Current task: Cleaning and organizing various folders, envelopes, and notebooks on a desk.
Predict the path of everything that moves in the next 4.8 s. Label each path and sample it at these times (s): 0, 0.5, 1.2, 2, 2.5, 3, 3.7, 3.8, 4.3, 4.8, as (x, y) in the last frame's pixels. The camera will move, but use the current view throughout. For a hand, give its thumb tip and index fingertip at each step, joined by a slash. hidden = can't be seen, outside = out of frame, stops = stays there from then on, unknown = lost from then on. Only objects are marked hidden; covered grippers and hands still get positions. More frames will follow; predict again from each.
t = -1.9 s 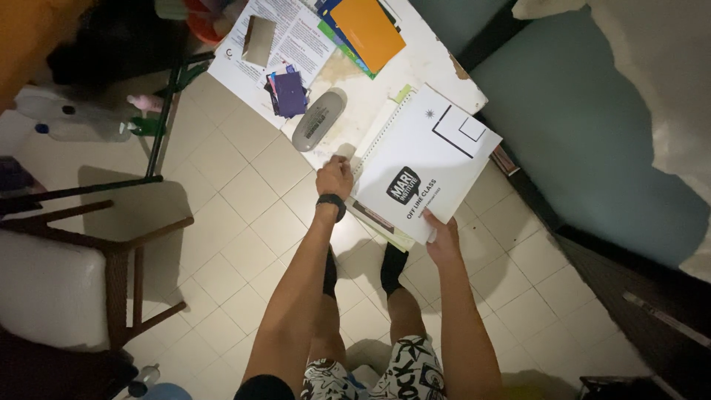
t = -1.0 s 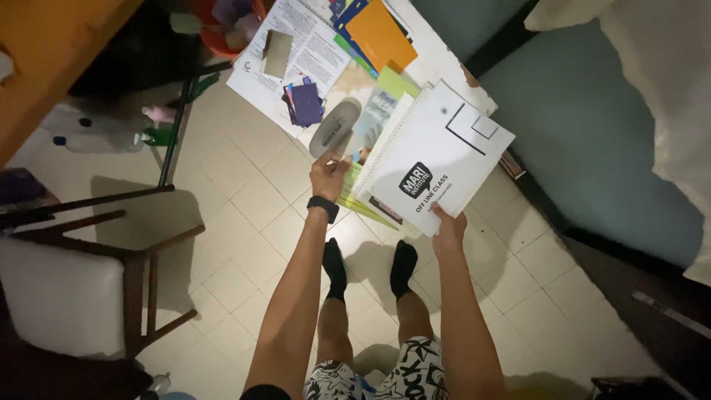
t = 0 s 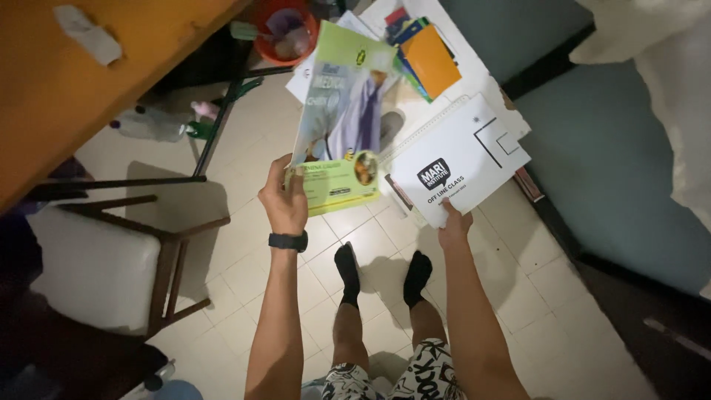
green medical check-up folder: (341, 120) (296, 139) (81, 163) outside outside outside outside outside outside outside
white MARI spiral notebook: (458, 161) (458, 159) (396, 143) stops
crumpled gray-white wipe: (88, 34) (88, 34) (88, 34) (67, 41) outside outside outside outside outside outside
left hand: (297, 172)/(294, 157) (255, 198)/(246, 185) (71, 234)/(68, 220) outside outside outside outside outside outside outside
right hand: (443, 200)/(453, 192) (426, 209)/(441, 203) (137, 197)/(148, 185) (46, 47)/(49, 51) outside outside outside outside outside outside

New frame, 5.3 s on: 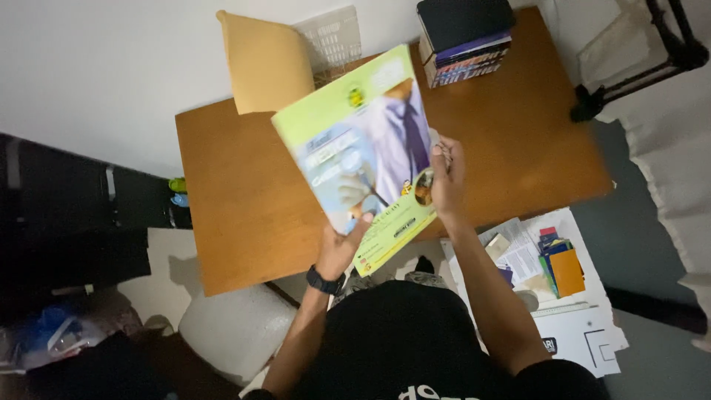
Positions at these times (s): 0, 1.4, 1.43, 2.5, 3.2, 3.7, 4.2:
green medical check-up folder: (367, 161) (379, 171) (372, 154) (398, 191) (379, 179) (364, 153) (392, 205)
crumpled gray-white wipe: (441, 150) hidden hidden (366, 174) (376, 161) (353, 210) (380, 138)
left hand: (368, 217)/(365, 206) (372, 240)/(366, 198) (373, 243)/(366, 199) (371, 228)/(367, 204) (348, 212)/(356, 208) (328, 199)/(341, 199) (351, 224)/(360, 215)
right hand: (436, 151)/(430, 146) (378, 201)/(389, 158) (372, 206)/(382, 168) (383, 193)/(377, 164) (398, 186)/(397, 154) (368, 229)/(351, 210) (388, 158)/(375, 134)

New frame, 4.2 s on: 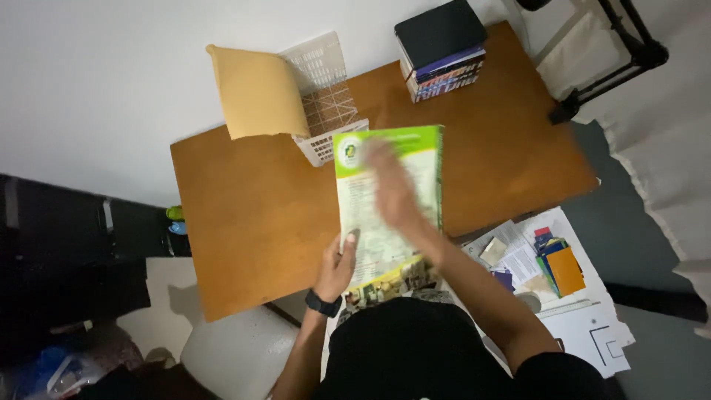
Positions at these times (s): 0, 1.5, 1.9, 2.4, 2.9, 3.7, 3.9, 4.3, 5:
green medical check-up folder: (389, 216) (356, 176) (391, 201) (347, 184) (351, 207) (328, 183) (355, 163) (334, 191) (307, 185)
crumpled gray-white wipe: (372, 151) (338, 228) (390, 128) (383, 201) (391, 143) (368, 190) (361, 203) (348, 231) (383, 190)
left hand: (351, 237)/(359, 228) (314, 222)/(332, 230) (350, 230)/(363, 225) (323, 219)/(321, 201) (326, 234)/(332, 219) (290, 214)/(284, 198) (319, 215)/(299, 200) (319, 215)/(344, 203) (305, 223)/(318, 213)
right hand: (382, 170)/(367, 148) (359, 249)/(335, 225) (391, 158)/(384, 132) (386, 227)/(375, 196) (392, 164)/(390, 144) (390, 215)/(390, 218) (402, 221)/(403, 225) (367, 263)/(352, 229) (396, 211)/(379, 188)

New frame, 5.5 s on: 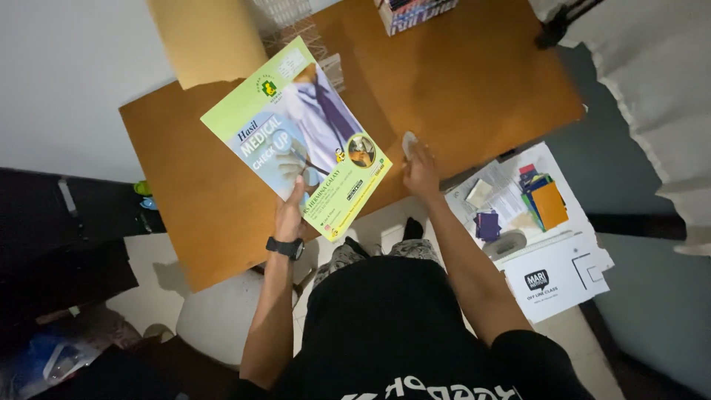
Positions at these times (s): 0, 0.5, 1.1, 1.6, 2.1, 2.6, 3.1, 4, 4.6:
green medical check-up folder: (302, 139) (302, 122) outside outside outside outside outside outside (236, 2)
crumpled gray-white wipe: (409, 143) (423, 153) (423, 153) (423, 153) (423, 153) (423, 153) hidden hidden hidden
left hand: (297, 179)/(297, 170) (314, 172)/(321, 164) (339, 100)/(297, 49) (300, 45)/(258, 10) (265, 20)/(246, 0) (268, 36)/(254, 22) (272, 49)/(265, 42) (267, 76)/(273, 92) (263, 77)/(270, 83)
right hand: (409, 159)/(412, 139) (343, 205)/(338, 175) (327, 111)/(325, 91) (292, 53)/(294, 20) (275, 56)/(273, 26) (271, 59)/(272, 35) (272, 54)/(263, 34) (284, 65)/(276, 34) (284, 70)/(283, 43)

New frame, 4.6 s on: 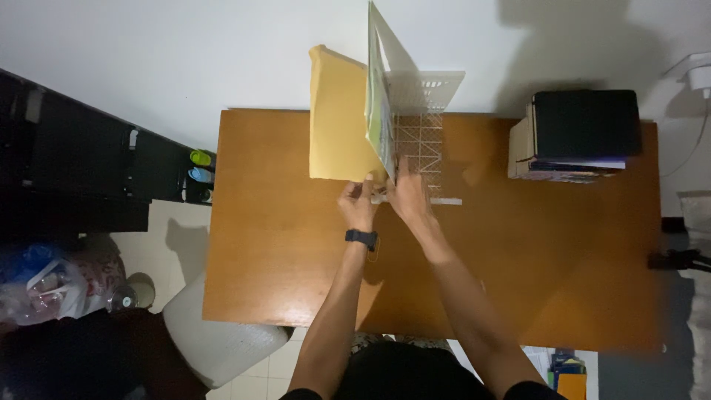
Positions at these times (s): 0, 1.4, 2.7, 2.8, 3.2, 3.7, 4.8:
left hand: (368, 177)/(371, 183) (400, 186)/(382, 181) (381, 174)/(377, 172) (384, 173)/(380, 170) (380, 171)/(374, 174) (381, 174)/(372, 173) (379, 164)/(374, 172)
right hand: (392, 179)/(403, 154) (405, 194)/(407, 197) (392, 193)/(396, 157) (392, 192)/(394, 159) (394, 195)/(395, 157) (388, 194)/(392, 156) (387, 188)/(386, 150)

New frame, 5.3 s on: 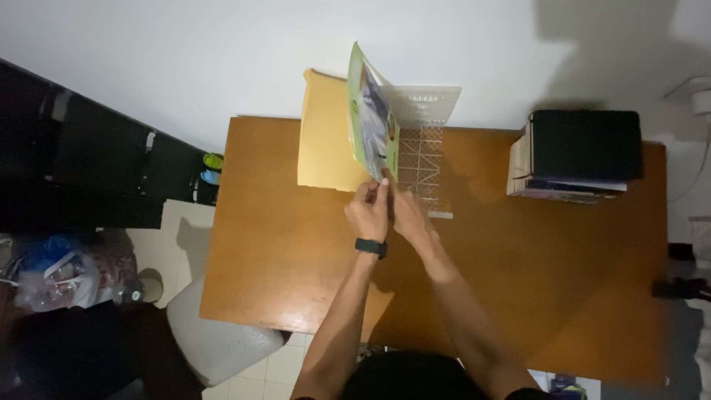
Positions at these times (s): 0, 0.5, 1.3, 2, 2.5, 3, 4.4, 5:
green medical check-up folder: (373, 120) (385, 134) (384, 141) (379, 148) (379, 148) (379, 148) hidden hidden
left hand: (383, 181)/(378, 184) (385, 185)/(377, 184) (384, 188)/(367, 183) (369, 234)/(359, 226) (381, 357)/(382, 346) outside outside outside
right hand: (392, 205)/(389, 166) (390, 208)/(394, 194) (391, 212)/(395, 173) (398, 251)/(403, 229) (413, 388)/(413, 387) outside outside outside

